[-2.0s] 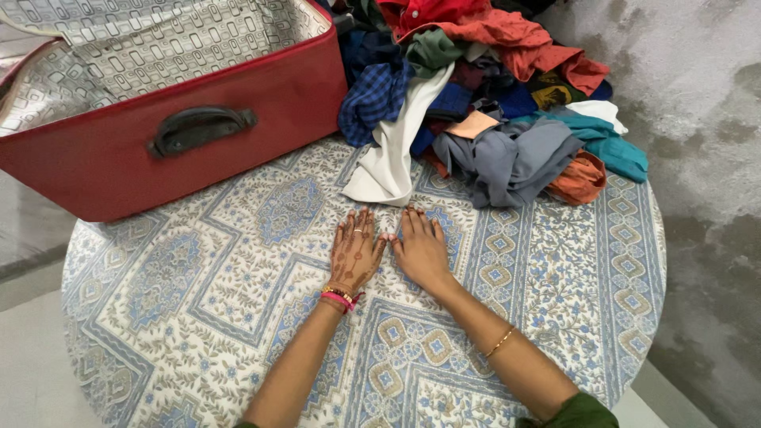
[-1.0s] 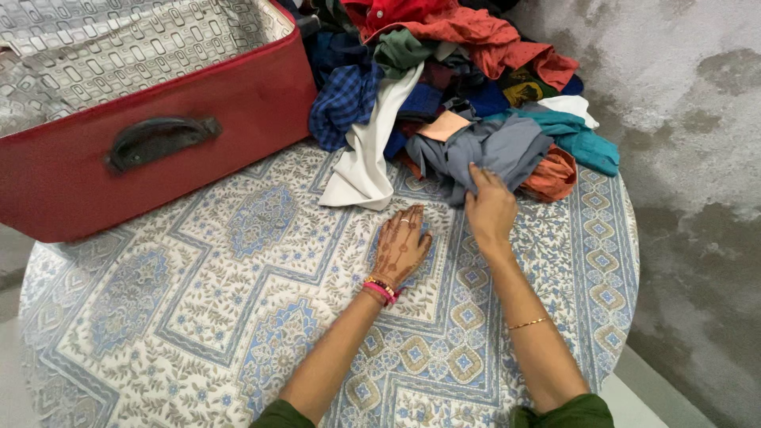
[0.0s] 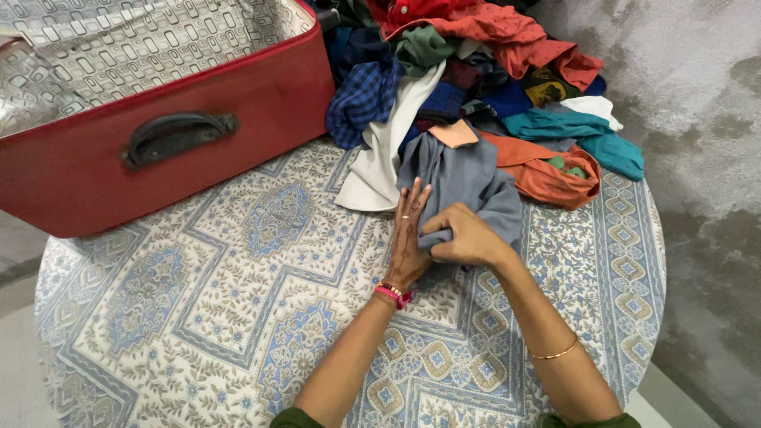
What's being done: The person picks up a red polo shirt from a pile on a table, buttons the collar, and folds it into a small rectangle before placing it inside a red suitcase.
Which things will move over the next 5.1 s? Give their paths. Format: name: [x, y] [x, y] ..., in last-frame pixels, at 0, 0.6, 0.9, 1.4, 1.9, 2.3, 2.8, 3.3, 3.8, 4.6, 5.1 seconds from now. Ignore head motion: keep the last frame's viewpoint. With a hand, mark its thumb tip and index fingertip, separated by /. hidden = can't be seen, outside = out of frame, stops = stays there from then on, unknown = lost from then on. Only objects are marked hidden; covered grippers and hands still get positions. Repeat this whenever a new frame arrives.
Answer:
red polo shirt: [419, 11] [419, 11] [419, 11] [419, 11] [419, 11] [419, 11] [419, 11] [419, 11] [419, 11] outside [378, 45]
grey garment: [464, 190] [426, 228] [426, 242] [408, 255] [393, 266] [383, 277] [402, 245] [492, 174] [499, 172] stops
off-white garment: [380, 152] [380, 152] [380, 152] [368, 150] [368, 139] [360, 137] [337, 173] stops
left hand: [437, 239]/[429, 188] [419, 240]/[404, 220] [420, 258]/[397, 229] [400, 285]/[383, 246] [386, 317]/[369, 282] [371, 336]/[359, 311] [392, 256]/[386, 235] [478, 192]/[430, 145] [452, 203]/[444, 165] [448, 193]/[439, 156] [425, 185]/[389, 164]
right hand: [438, 248]/[442, 240] [424, 195]/[417, 193] [402, 198]/[398, 170] [367, 169]/[376, 145] [366, 155]/[381, 139] [380, 148]/[384, 138] [426, 189]/[395, 185] [516, 166]/[518, 135] [537, 115]/[553, 94] [410, 4]/outside [417, 148]/[409, 131]

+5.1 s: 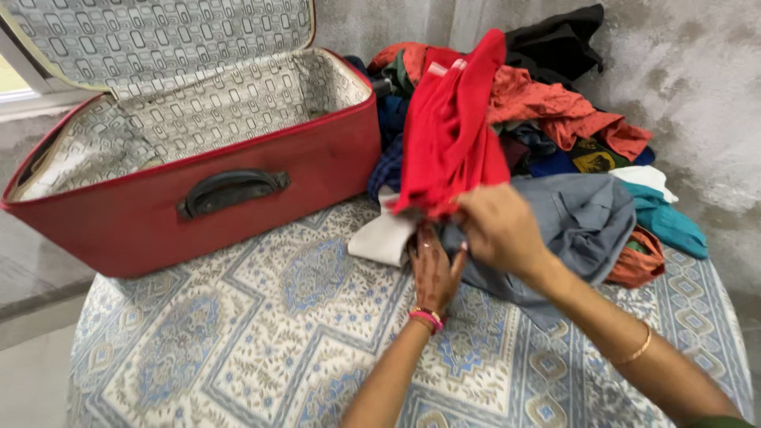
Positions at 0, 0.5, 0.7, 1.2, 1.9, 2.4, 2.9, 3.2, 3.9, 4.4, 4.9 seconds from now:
red polo shirt: [449, 133] [392, 261] [356, 320] [342, 332] [393, 419] [413, 399] [413, 413] [411, 414] [382, 360] [366, 369] [372, 366]
left hand: [464, 247]/[428, 223] [370, 289]/[384, 275] [318, 316]/[338, 300] [249, 288]/[267, 269] [299, 262]/[286, 240] [315, 328]/[308, 311] [307, 340]/[322, 310] [323, 352]/[326, 313] [281, 295]/[286, 285] [286, 367]/[286, 362] outside/[337, 405]
right hand: [468, 218]/[461, 203] [440, 363]/[426, 340] [455, 335]/[459, 281] [490, 365]/[475, 362] outside [416, 357]/[405, 329] [412, 328]/[422, 342] [394, 342]/[384, 297] [448, 272]/[469, 233] [453, 395]/[441, 364] outside/[462, 427]

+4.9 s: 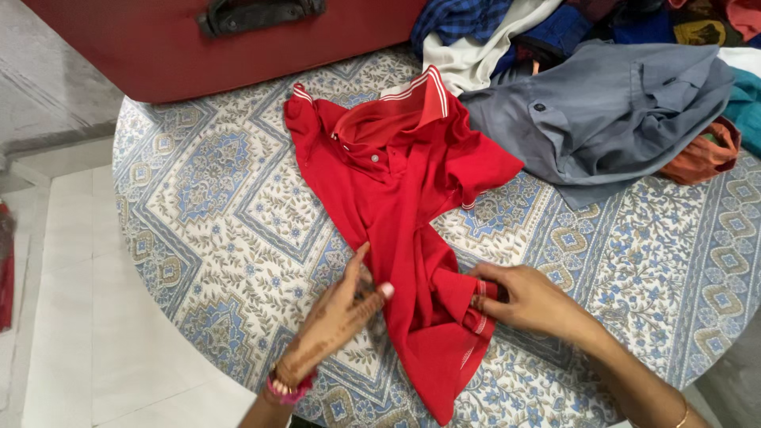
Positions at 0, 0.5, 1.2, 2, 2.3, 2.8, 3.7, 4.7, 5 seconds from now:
red polo shirt: [398, 220] [400, 204] [407, 207] [390, 228] [396, 248] [397, 266] [408, 246] stops
left hand: [384, 296]/[360, 250] [416, 254]/[403, 190] [451, 379]/[444, 308] [301, 318]/[302, 290] [236, 348]/[228, 322] [280, 388]/[288, 348] [349, 202]/[349, 183] [346, 112]/[339, 111] [341, 109]/[335, 109]
right hand: [477, 304]/[475, 286] [447, 348]/[429, 338] [487, 294]/[490, 249] [513, 305]/[484, 245] [613, 305]/[592, 278] [538, 377]/[517, 349] [539, 169]/[528, 143] [475, 116]/[470, 93] [485, 117]/[469, 107]

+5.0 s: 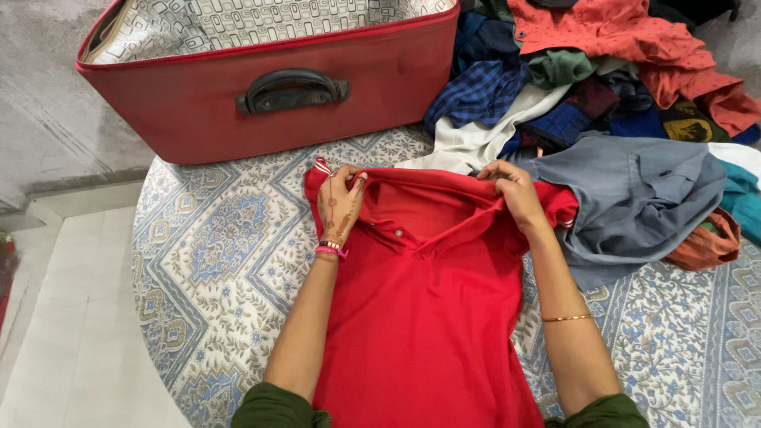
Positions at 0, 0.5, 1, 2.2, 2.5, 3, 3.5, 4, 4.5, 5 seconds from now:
left hand: [364, 175]/[358, 174] [333, 214]/[367, 200] [395, 208]/[391, 195] [413, 231]/[409, 217] [414, 226]/[414, 203] [412, 219]/[409, 201] [411, 216]/[405, 202] [421, 229]/[413, 211] [408, 226]/[404, 205] [407, 221]/[403, 204]
right hand: [499, 188]/[483, 178] [512, 220]/[483, 194] [458, 196]/[451, 187] [438, 237]/[433, 230] [429, 235]/[421, 227] [424, 228]/[422, 220] [422, 228]/[424, 215] [424, 225]/[421, 215] [430, 227]/[424, 217] [424, 229]/[422, 215]

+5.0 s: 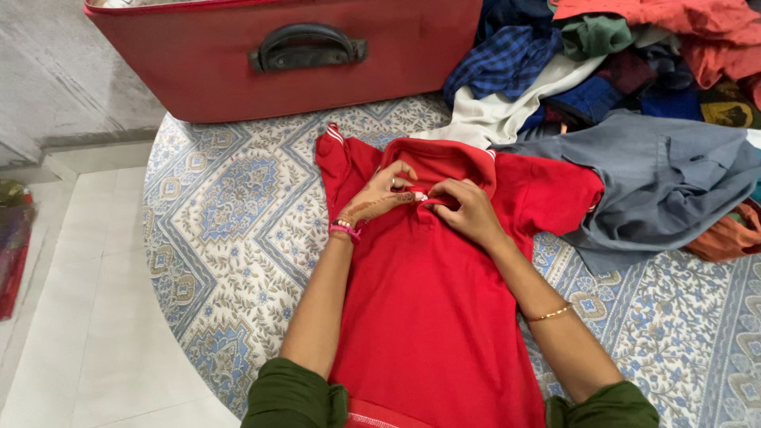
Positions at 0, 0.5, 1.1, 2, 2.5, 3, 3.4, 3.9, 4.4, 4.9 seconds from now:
left hand: [418, 197]/[414, 180] [427, 213]/[422, 196] [423, 207]/[420, 198] [403, 196]/[404, 179] [403, 180]/[401, 168] [422, 183]/[417, 154] [427, 181]/[414, 156] [430, 185]/[418, 159] [439, 204]/[435, 173] [434, 191]/[425, 181]
right hand: [435, 207]/[434, 192] [432, 209]/[433, 195] [433, 209]/[431, 196] [462, 200]/[459, 190] [466, 188]/[466, 176] [443, 202]/[438, 191] [440, 198]/[440, 188] stops

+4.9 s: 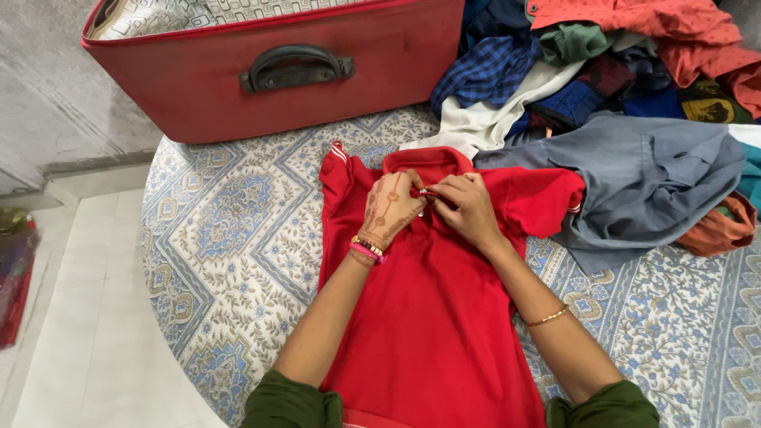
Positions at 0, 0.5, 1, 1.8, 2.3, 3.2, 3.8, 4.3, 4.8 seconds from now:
left hand: [425, 197]/[416, 187] [426, 201]/[421, 192] [421, 189]/[418, 195] [379, 177]/[377, 159] [415, 198]/[410, 186] [439, 208]/[427, 188] [435, 199]/[430, 187] [434, 195]/[430, 189] [428, 194]/[426, 193]
right hand: [433, 201]/[431, 188] [435, 195]/[433, 190] [424, 206]/[427, 169] [466, 176]/[481, 143] [451, 196]/[445, 187] [439, 200]/[440, 188] [447, 200]/[443, 191] [442, 198]/[446, 179] [435, 205]/[437, 180]

